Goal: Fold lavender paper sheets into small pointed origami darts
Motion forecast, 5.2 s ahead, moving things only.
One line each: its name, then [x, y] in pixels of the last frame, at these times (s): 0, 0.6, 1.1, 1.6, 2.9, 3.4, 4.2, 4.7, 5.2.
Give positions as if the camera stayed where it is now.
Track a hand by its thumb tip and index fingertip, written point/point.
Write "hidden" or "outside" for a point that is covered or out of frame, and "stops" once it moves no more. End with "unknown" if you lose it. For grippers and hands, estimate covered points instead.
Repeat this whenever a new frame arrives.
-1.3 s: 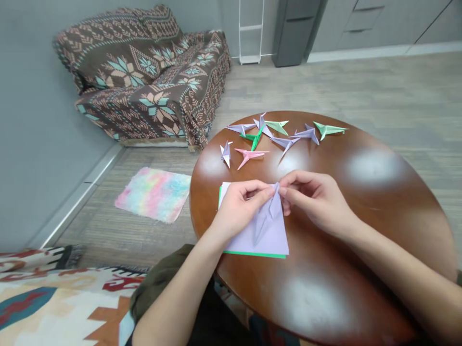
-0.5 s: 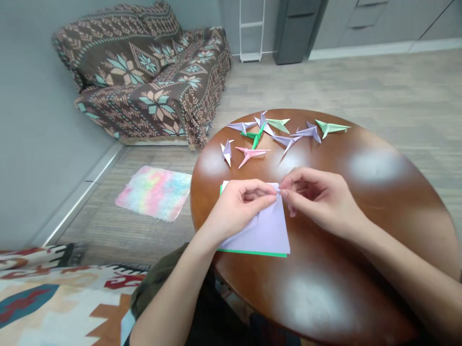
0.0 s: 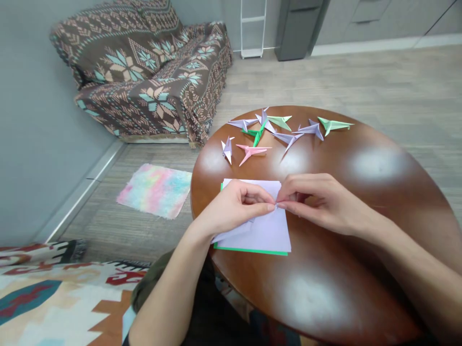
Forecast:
partly folded lavender origami dart: [250, 221] [261, 210] [265, 204] [267, 210] [281, 205] [282, 206] [281, 199] [280, 199] [288, 207]
left hand: [279, 211]/[278, 212] [276, 220]/[277, 217] [290, 207]/[283, 209] [291, 204]/[284, 207] [279, 186]/[267, 176] [277, 182]/[272, 189] [277, 180]/[269, 192] [273, 179]/[271, 187] [281, 185]/[270, 189]
right hand: [280, 205]/[281, 210] [284, 213]/[286, 220] [279, 208]/[285, 205] [281, 208]/[285, 203] [271, 194]/[275, 195] [268, 196]/[275, 204] [271, 191]/[274, 198] [270, 192]/[275, 200] [272, 190]/[275, 193]

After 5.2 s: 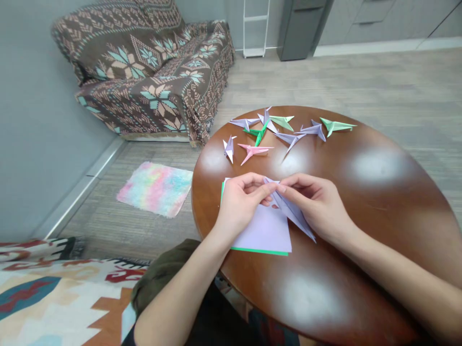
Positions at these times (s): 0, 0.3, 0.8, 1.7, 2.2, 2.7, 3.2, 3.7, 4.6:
partly folded lavender origami dart: [290, 208] [290, 211] [291, 209] [290, 210] [292, 208] [291, 209] [287, 208] [273, 216] [272, 225]
left hand: [284, 185]/[273, 189] [286, 186]/[275, 192] [286, 187]/[278, 191] [286, 191]/[277, 189] [279, 180]/[277, 187] [286, 184]/[275, 190] [284, 182]/[277, 188] [281, 193]/[275, 191] [288, 196]/[279, 203]
right hand: [275, 190]/[277, 193] [274, 194]/[279, 198] [274, 194]/[283, 200] [273, 196]/[279, 196] [274, 193]/[282, 194] [276, 189]/[279, 195] [276, 191]/[280, 192] [276, 194]/[280, 200] [277, 203]/[281, 203]

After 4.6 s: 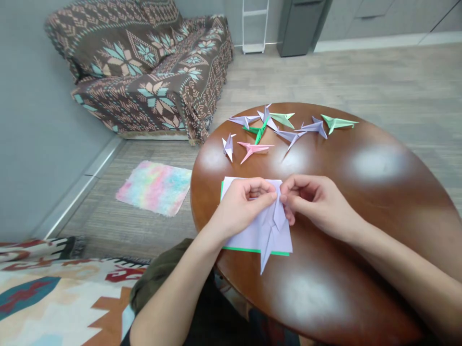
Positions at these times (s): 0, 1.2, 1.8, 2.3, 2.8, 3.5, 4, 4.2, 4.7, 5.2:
partly folded lavender origami dart: [272, 226] [272, 231] [269, 231] [272, 231] [275, 229] [277, 228] [278, 226] [267, 216] [269, 203] [270, 198]
left hand: [288, 196]/[279, 203] [290, 201]/[283, 206] [290, 205]/[283, 208] [295, 214]/[281, 208] [293, 207]/[267, 187] [295, 206]/[273, 195] [293, 200]/[280, 195] [292, 199]/[279, 194] [289, 194]/[282, 187] [292, 193]/[288, 185]
right hand: [278, 203]/[282, 202] [276, 207]/[284, 204] [275, 212]/[286, 210] [276, 209]/[287, 209] [278, 199]/[284, 201] [279, 194]/[285, 199] [277, 191]/[285, 196] [278, 189]/[285, 194] [278, 194]/[285, 193] [284, 188]/[287, 194]

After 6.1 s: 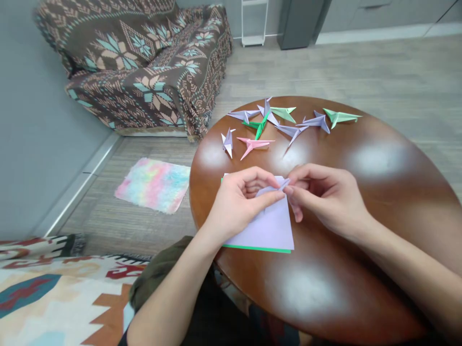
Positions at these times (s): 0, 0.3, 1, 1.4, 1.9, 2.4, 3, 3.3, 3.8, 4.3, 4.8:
partly folded lavender origami dart: [269, 191] [267, 191] [263, 193] [261, 193] [264, 194] [266, 202] [261, 217] [287, 218] [283, 195] [282, 196] [279, 188]
left hand: [293, 196]/[279, 190] [290, 197]/[280, 191] [277, 201]/[274, 196] [277, 198]/[273, 197] [286, 201]/[278, 197] [284, 195]/[276, 198] [284, 202]/[276, 201] [292, 203]/[278, 197] [273, 184]/[261, 168] [276, 186]/[272, 179] [283, 185]/[278, 186]
right hand: [280, 195]/[287, 191] [278, 198]/[291, 190] [282, 195]/[281, 200] [281, 194]/[284, 199] [278, 201]/[281, 202] [279, 200]/[282, 204] [277, 208]/[283, 207] [279, 193]/[284, 199] [278, 188]/[283, 181] [279, 187]/[277, 189] [284, 187]/[283, 190]

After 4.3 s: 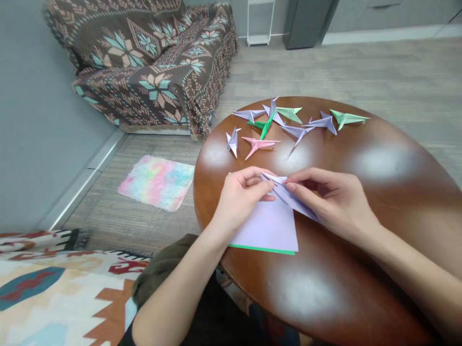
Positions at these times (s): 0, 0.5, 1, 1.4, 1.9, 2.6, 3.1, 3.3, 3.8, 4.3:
partly folded lavender origami dart: [289, 196] [286, 189] [288, 188] [289, 191] [292, 190] [295, 190] [298, 193] stops
left hand: [283, 186]/[278, 180] [290, 186]/[285, 186] [291, 184]/[292, 188] [296, 188]/[297, 194] [295, 190]/[291, 190] [288, 190]/[292, 191] [288, 191]/[290, 194] [287, 190]/[288, 194] [295, 188]/[288, 193] [295, 187]/[290, 189]
right hand: [285, 187]/[283, 189] [291, 187]/[289, 190] [291, 190]/[289, 191] [291, 190]/[294, 193] [292, 190]/[291, 193] [292, 189]/[292, 191] [294, 190]/[293, 194] [292, 191]/[293, 196] [293, 194]/[291, 203] [294, 191]/[294, 199]

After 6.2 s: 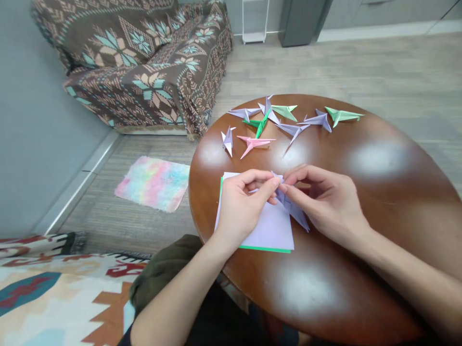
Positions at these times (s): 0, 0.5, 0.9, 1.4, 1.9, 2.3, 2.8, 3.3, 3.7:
partly folded lavender origami dart: [291, 203] [293, 207] [291, 206] [294, 209] [296, 210] [297, 209] [295, 208] [292, 209] [295, 213]
left hand: [287, 179]/[280, 182] [270, 173]/[266, 175] [290, 184]/[281, 188] [292, 183]/[280, 189] [293, 184]/[281, 190] [290, 182]/[282, 189] [285, 184]/[277, 188] [288, 187]/[281, 188] [290, 186]/[284, 191]

